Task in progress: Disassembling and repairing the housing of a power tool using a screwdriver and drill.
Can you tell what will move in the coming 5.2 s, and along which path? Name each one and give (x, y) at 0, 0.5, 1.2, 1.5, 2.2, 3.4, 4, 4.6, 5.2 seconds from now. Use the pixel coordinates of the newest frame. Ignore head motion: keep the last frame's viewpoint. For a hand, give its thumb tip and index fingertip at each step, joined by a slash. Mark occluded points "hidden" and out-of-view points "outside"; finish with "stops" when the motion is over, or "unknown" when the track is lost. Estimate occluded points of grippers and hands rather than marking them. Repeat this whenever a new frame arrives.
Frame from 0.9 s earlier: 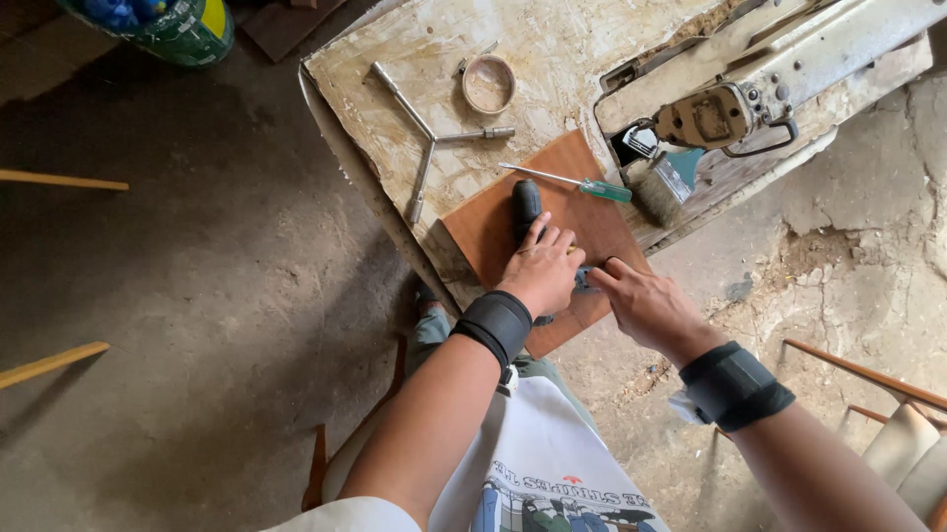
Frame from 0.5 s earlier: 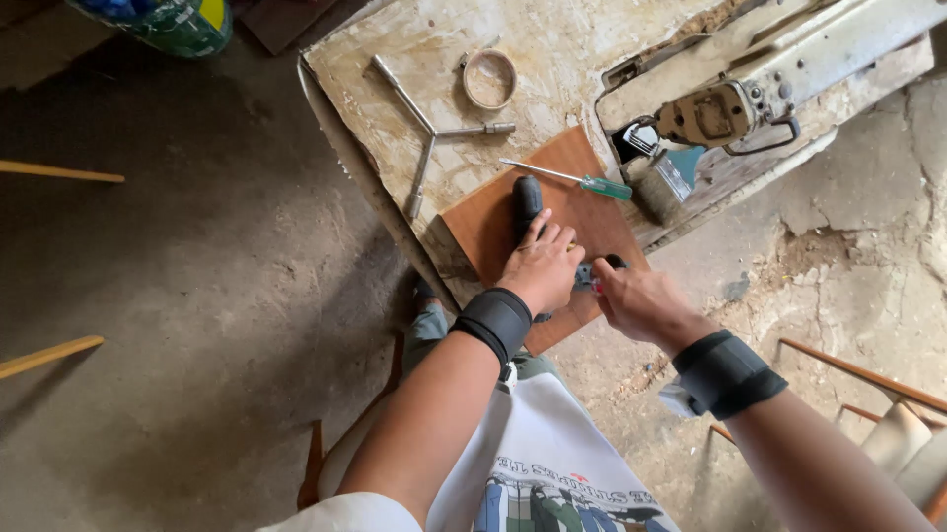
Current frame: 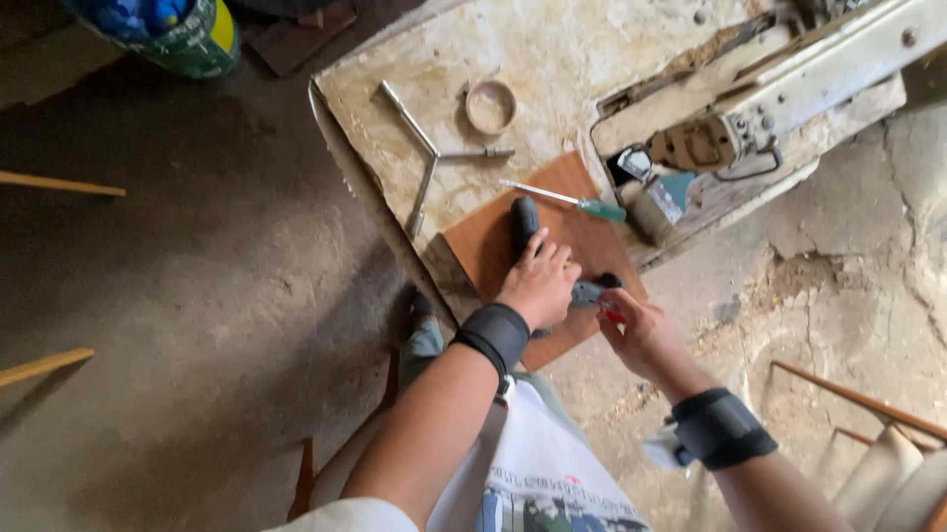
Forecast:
red and clear handled screwdriver: (611, 312) (603, 310) (602, 305) (601, 303) (602, 301) (604, 307) (596, 299) (588, 292) (604, 306)
right hand: (599, 313)/(604, 299) (595, 315)/(595, 300) (606, 311)/(587, 295) (590, 311)/(599, 300) (596, 309)/(595, 295) (599, 314)/(603, 295) (595, 305)/(584, 291) (580, 299)/(589, 287) (598, 315)/(599, 300)

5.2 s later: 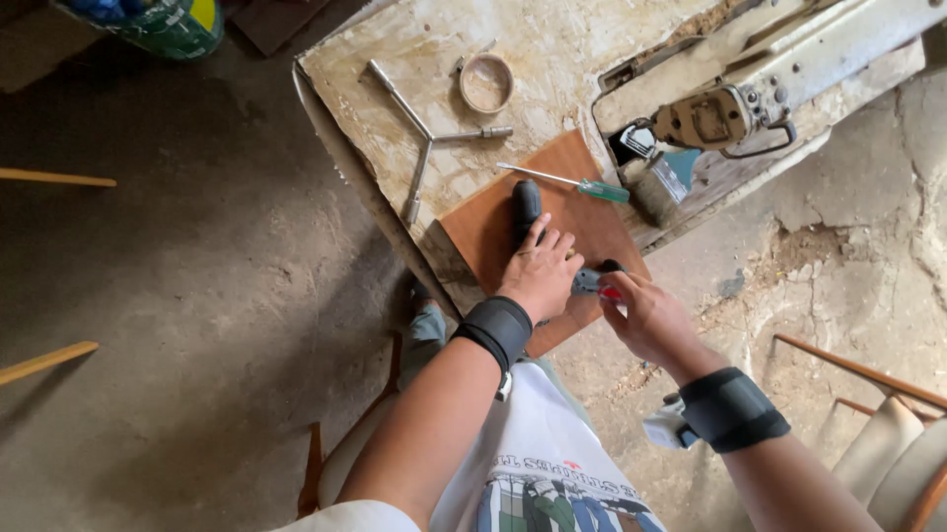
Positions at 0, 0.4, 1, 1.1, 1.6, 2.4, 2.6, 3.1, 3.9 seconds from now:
right hand: (604, 302)/(605, 287) (601, 298)/(602, 283) (605, 295)/(592, 282) (604, 294)/(593, 283) (589, 286)/(598, 278) (597, 293)/(599, 278) (598, 295)/(598, 278) (586, 276)/(600, 264) (588, 289)/(602, 272)

